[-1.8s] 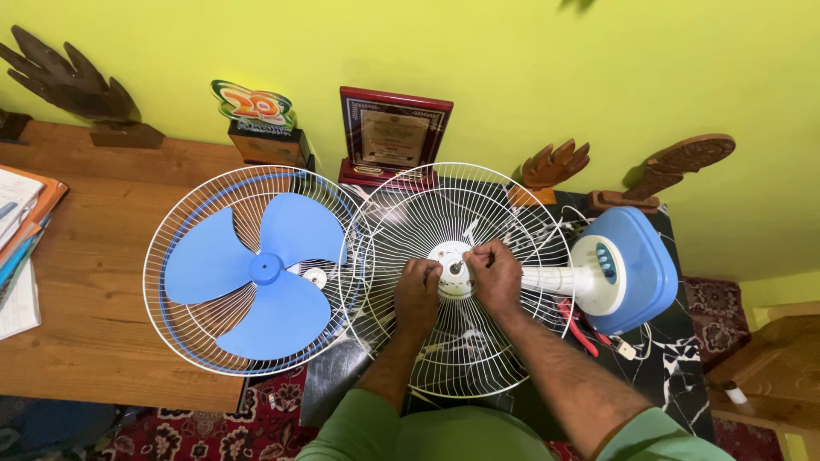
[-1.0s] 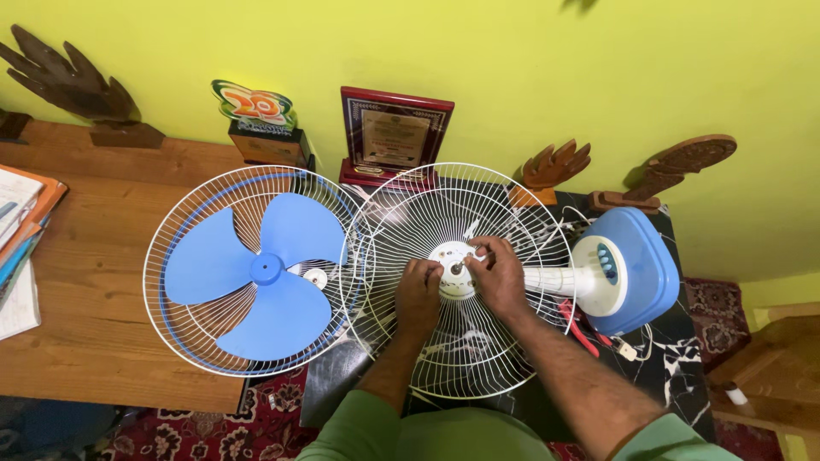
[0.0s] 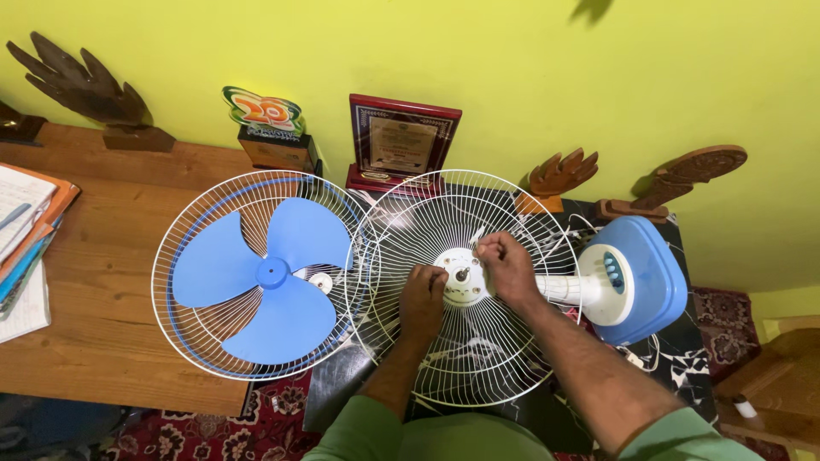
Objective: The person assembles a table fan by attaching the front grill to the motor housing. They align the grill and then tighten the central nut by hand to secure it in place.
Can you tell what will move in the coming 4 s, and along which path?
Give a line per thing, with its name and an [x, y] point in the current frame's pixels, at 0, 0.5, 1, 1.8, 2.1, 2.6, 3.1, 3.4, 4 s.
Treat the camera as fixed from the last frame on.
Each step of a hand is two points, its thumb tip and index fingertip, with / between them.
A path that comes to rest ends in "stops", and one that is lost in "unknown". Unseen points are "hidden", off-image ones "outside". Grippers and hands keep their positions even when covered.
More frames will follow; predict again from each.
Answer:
right hand: [480, 249]/[478, 251] [483, 259]/[479, 257] [475, 259]/[476, 262] [478, 259]/[475, 257] [476, 259]/[476, 261] [471, 260]/[481, 265] [480, 266]/[476, 255] [473, 261]/[480, 265] [489, 263]/[482, 263]

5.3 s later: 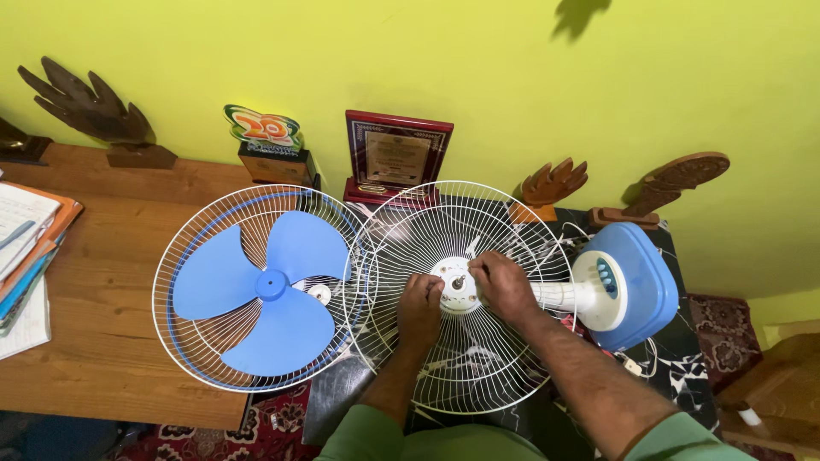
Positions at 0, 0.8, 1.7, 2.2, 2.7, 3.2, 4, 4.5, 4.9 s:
right hand: [471, 268]/[472, 269] [491, 267]/[481, 276] [482, 267]/[477, 272] [467, 275]/[481, 272] [465, 279]/[477, 269] [467, 278]/[477, 267] [473, 280]/[475, 263] [471, 284]/[478, 264] [472, 287]/[481, 276]

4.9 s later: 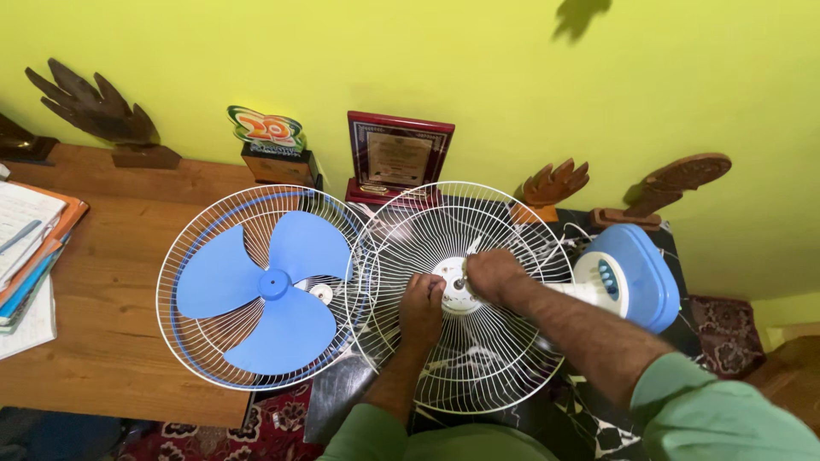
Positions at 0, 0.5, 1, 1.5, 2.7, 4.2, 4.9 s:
small metal screw: hidden hidden hidden hidden [484, 315] [477, 294] [476, 295]
left hand: [440, 283]/[441, 286] [440, 282]/[441, 287] [441, 282]/[443, 287] [444, 286]/[443, 287] [483, 314]/[485, 325] [437, 293]/[439, 287] [453, 297]/[451, 292]
right hand: [476, 286]/[484, 275] [479, 288]/[478, 261] [480, 280]/[478, 257] [477, 280]/[481, 264] [494, 321]/[491, 312] [480, 300]/[481, 299] [476, 300]/[478, 299]

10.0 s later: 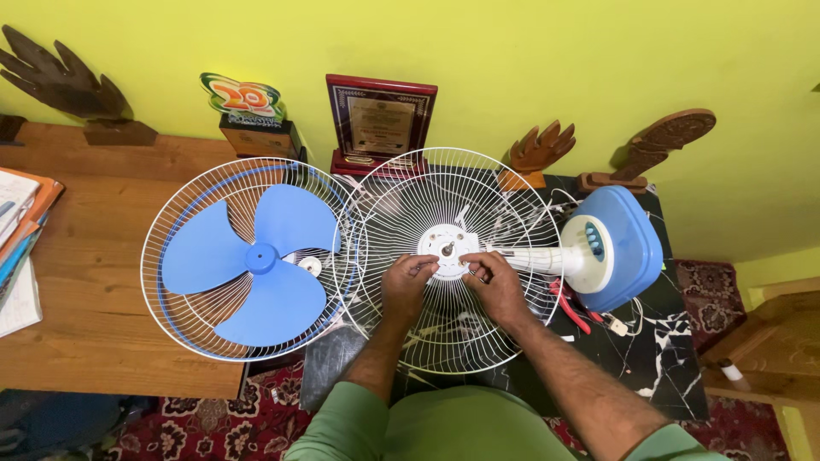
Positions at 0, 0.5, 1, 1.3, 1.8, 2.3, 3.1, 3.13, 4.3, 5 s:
small metal screw: [464, 265] [461, 263] [459, 255] [458, 251] [455, 245] [453, 243] [453, 242] [453, 243] [460, 253] [455, 251]
right hand: [462, 280]/[459, 265] [464, 270]/[461, 262] [461, 259]/[463, 255] [468, 263]/[466, 257] [468, 255]/[459, 246] [469, 258]/[457, 237] [469, 256]/[460, 238] [468, 256]/[460, 239] [467, 260]/[467, 259] [468, 263]/[461, 249]

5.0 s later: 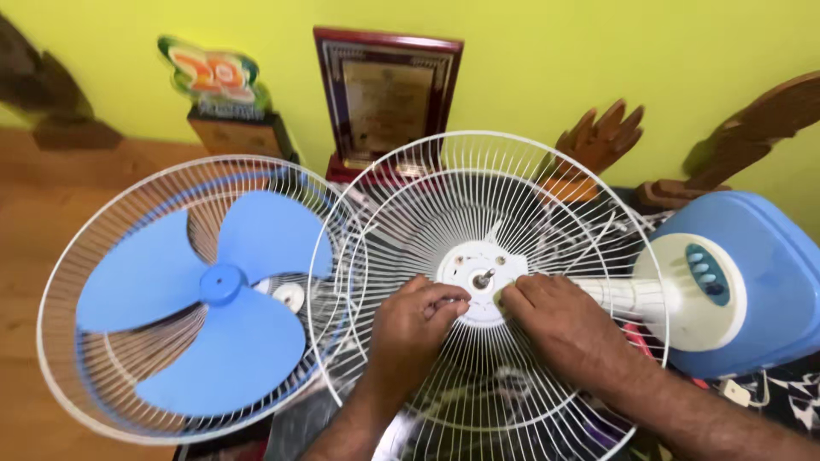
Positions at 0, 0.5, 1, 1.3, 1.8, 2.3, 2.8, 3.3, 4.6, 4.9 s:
small metal screw: [501, 300] [506, 311] [500, 306] [495, 305] [493, 312] [510, 313] [510, 308] [507, 307] [506, 304] [512, 316]
left hand: [464, 301]/[466, 295] [467, 323]/[469, 314] [467, 310]/[466, 300] [466, 305]/[465, 295] [473, 310]/[469, 299] [472, 308]/[469, 296] [470, 308]/[466, 296] stops
right hand: [522, 321]/[510, 296] [513, 324]/[518, 308] [492, 300]/[526, 312] [487, 306]/[537, 311] [507, 320]/[506, 300] [521, 328]/[513, 311] [528, 309]/[514, 299] [531, 317]/[528, 317] [539, 306]/[521, 306] [529, 315]/[519, 306]

